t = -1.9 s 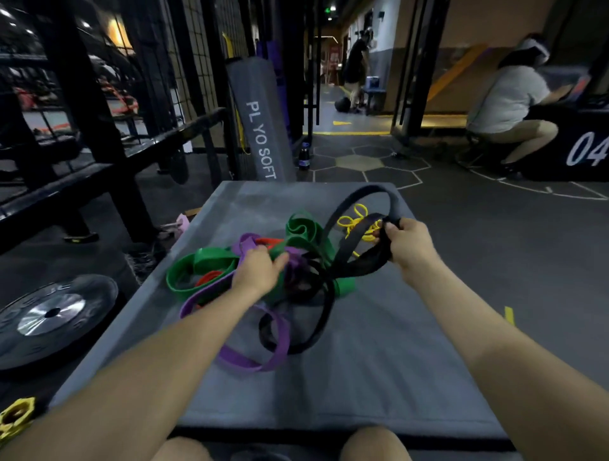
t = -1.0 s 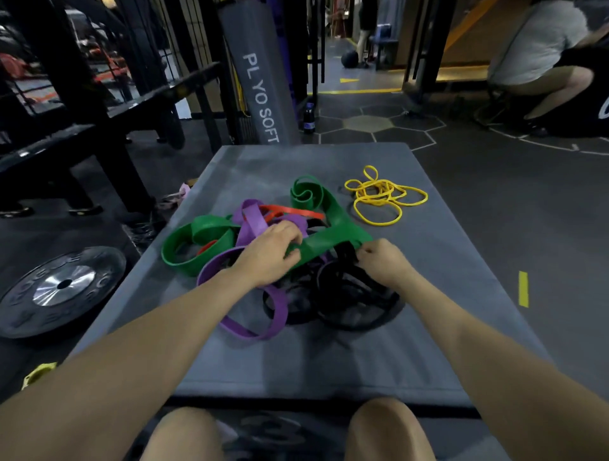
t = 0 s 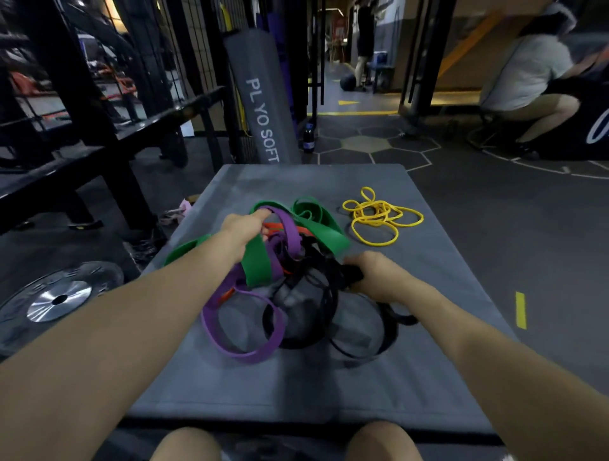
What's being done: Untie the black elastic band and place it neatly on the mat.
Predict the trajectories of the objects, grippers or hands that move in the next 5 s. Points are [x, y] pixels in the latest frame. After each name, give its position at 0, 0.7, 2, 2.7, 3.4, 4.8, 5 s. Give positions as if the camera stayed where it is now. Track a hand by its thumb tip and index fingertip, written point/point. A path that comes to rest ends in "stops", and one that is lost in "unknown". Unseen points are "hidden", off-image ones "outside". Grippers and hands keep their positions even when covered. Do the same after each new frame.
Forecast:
black elastic band: [333, 290] [383, 236] [339, 286] [373, 231] [390, 216] [310, 275] [333, 257]
purple elastic band: [252, 290] [269, 282] [268, 290] [273, 281] [249, 280] [257, 294] [255, 285]
red elastic band: [284, 230] [282, 233] [277, 237] [279, 239] [298, 250] stops
green elastic band: [262, 242] [253, 257] [233, 257] [243, 260] [241, 276] [221, 272] [232, 281]
left hand: [269, 213]/[264, 227] [266, 222]/[266, 231] [304, 260]/[299, 246] [270, 223]/[257, 228] [197, 236]/[183, 243] [264, 238]/[257, 245] [221, 241]/[220, 246]
right hand: [348, 284]/[342, 277] [427, 185]/[436, 171] [317, 319]/[314, 287] [389, 218]/[383, 203] [440, 185]/[448, 162] [290, 294]/[306, 264] [323, 273]/[330, 247]

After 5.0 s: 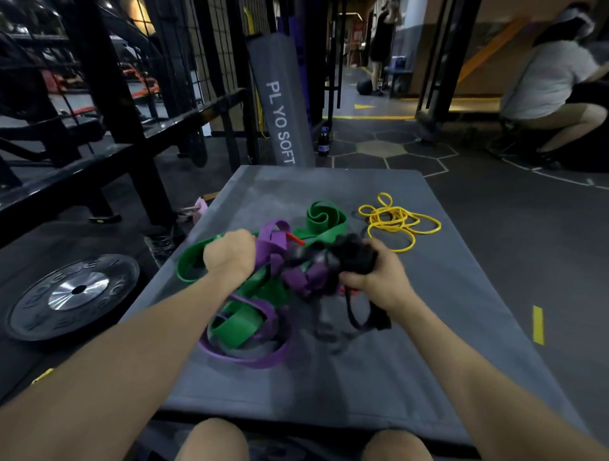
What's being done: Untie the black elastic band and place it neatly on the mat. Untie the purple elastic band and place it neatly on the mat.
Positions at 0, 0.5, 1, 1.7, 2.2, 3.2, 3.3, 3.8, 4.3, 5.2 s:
black elastic band: [352, 261] [418, 249] [478, 227] [521, 209] [441, 264] [432, 278] stops
purple elastic band: [271, 285] [295, 297] [310, 293] [352, 304] [352, 304] [316, 308] [305, 309] [288, 314] [279, 312] [296, 290]
green elastic band: [249, 280] [254, 267] [263, 262] [263, 262] [263, 262] [263, 262] [263, 262] [252, 266] [226, 264] [211, 271]
left hand: [241, 240]/[238, 245] [303, 253]/[302, 231] [392, 263]/[392, 267] [469, 162]/[481, 165] [414, 245]/[408, 240] [306, 259]/[307, 254] [289, 269]/[288, 263] [274, 304]/[266, 282] [227, 282]/[209, 276] [196, 264]/[180, 265]
right hand: [341, 277]/[349, 251] [406, 245]/[419, 229] [455, 204]/[469, 189] [499, 179]/[522, 166] [431, 253]/[461, 249] [354, 252]/[364, 257] [332, 258]/[340, 258] [316, 288]/[327, 285] [278, 346]/[297, 308] [325, 281]/[339, 290]

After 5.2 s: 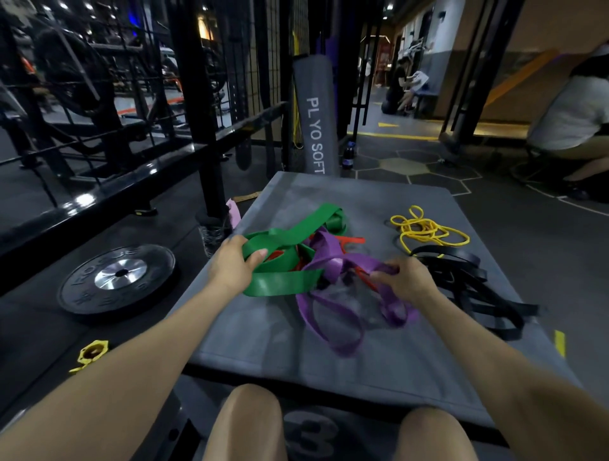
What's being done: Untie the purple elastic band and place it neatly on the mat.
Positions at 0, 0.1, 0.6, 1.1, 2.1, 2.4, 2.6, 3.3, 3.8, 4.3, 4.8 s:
purple elastic band: [343, 280] [344, 277] [349, 287] [339, 285] [322, 283] [326, 293] [348, 264] [340, 235] [342, 253] [361, 272] [336, 240]
green elastic band: [285, 252] [289, 251] [303, 259] [297, 268] stops
left hand: [264, 248]/[248, 249] [270, 240]/[257, 242] [307, 213]/[304, 232] [316, 231]/[318, 235] [236, 249]/[227, 247] [330, 262]/[309, 238] [385, 292]/[355, 255] [344, 172]/[355, 177] [335, 149]/[357, 188] [384, 276]/[377, 244] [373, 172]/[361, 154]
right hand: [371, 274]/[384, 282] [368, 258]/[383, 272] [355, 229]/[350, 223] [357, 253]/[337, 246] [394, 210]/[394, 208] [410, 172]/[411, 194] [444, 139]/[444, 173] [372, 249]/[371, 232] [365, 213]/[379, 222] [404, 208]/[408, 205] [352, 209]/[352, 196]

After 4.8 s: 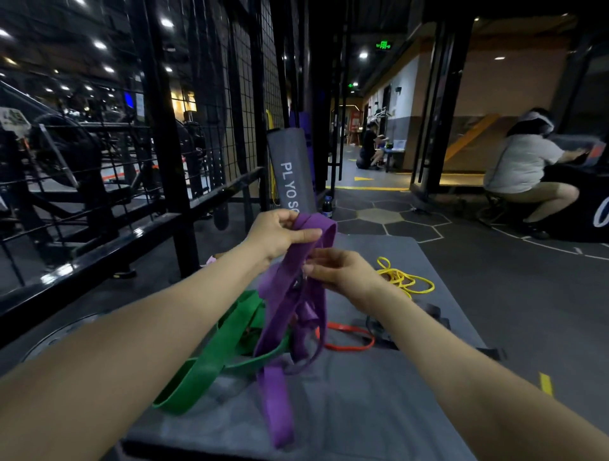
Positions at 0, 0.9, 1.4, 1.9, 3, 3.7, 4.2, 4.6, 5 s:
purple elastic band: [293, 299] [292, 295] [287, 278] [281, 276] [302, 291] [302, 275] [331, 297] [343, 298] [349, 301]
red elastic band: [341, 336] [271, 291] [266, 280] [259, 283] [265, 288] [267, 266] [298, 325] [299, 319] [302, 320]
left hand: [319, 238]/[311, 222] [279, 235]/[283, 238] [275, 239]/[275, 239] [261, 229]/[267, 238] [279, 276]/[275, 270] [254, 251]/[245, 258] [285, 349]/[281, 333] [285, 323]/[273, 317] [282, 322]/[280, 321]
right hand: [304, 271]/[306, 258] [292, 212]/[294, 212] [300, 181]/[302, 182] [303, 184]/[308, 191] [330, 227]/[330, 223] [330, 193]/[344, 200] [350, 242]/[360, 250] [368, 245]/[374, 247] [374, 248]/[379, 251]

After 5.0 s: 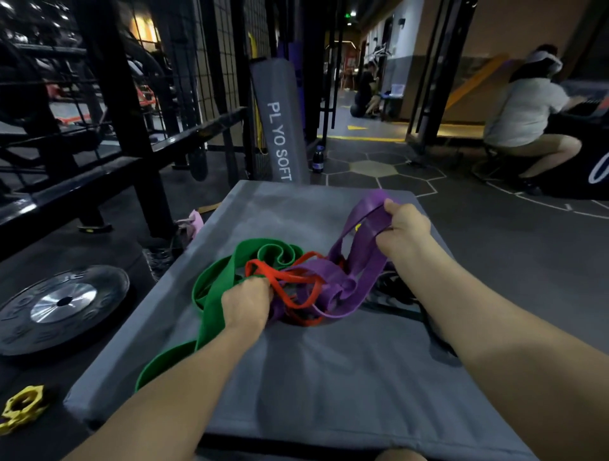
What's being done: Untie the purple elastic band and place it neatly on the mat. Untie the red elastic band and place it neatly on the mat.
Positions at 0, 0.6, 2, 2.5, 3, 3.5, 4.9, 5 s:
purple elastic band: [347, 266] [319, 252] [363, 323] [333, 309] stops
red elastic band: [290, 283] [268, 255] [265, 295] [277, 299] [277, 299] [279, 263] [272, 266] [271, 265]
green elastic band: [224, 290] [225, 281] [214, 344] stops
left hand: [268, 287]/[265, 286] [231, 174]/[227, 195] [347, 315]/[343, 325] [277, 267]/[278, 260] [265, 279]/[264, 274] [285, 235]/[268, 212] [272, 227]/[265, 237] [268, 222]/[265, 238]
right hand: [378, 203]/[385, 206] [340, 235]/[339, 227] [394, 306]/[394, 321] [325, 264]/[326, 264] [289, 282]/[299, 285] [312, 211]/[312, 207] [374, 198]/[364, 192] [381, 195]/[366, 186]

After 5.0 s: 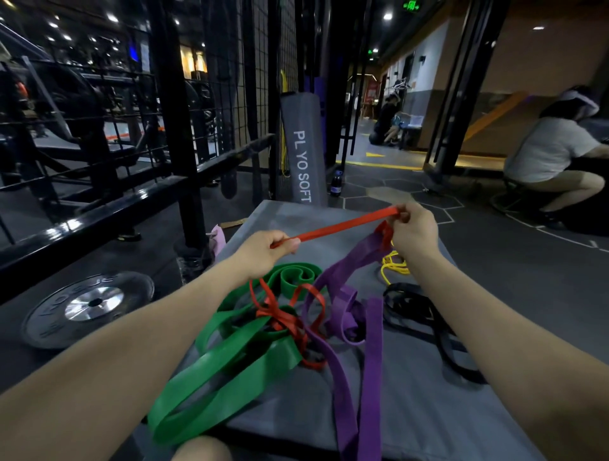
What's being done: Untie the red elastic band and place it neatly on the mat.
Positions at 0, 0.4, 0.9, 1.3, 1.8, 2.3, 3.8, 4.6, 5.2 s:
purple elastic band: [350, 323] [350, 323] [350, 323] [350, 323] [350, 323] [350, 323] [350, 323] [338, 310] [327, 296]
red elastic band: [300, 276] [286, 260] [273, 246] [276, 275] [274, 300] [285, 246] [299, 275] [303, 280] [298, 289]
left hand: [298, 238]/[294, 253] [298, 199]/[296, 211] [289, 133]/[289, 155] [280, 208]/[256, 235] [243, 268]/[238, 271] [273, 162]/[274, 179] [315, 233]/[297, 207] [293, 250]/[290, 252] [304, 212]/[294, 213]
right hand: [399, 220]/[387, 212] [398, 180]/[388, 171] [388, 191]/[373, 182] [380, 228]/[374, 225] [386, 254]/[386, 257] [364, 246]/[365, 253] [376, 254]/[374, 261] [364, 254]/[362, 259] [356, 270]/[360, 275]

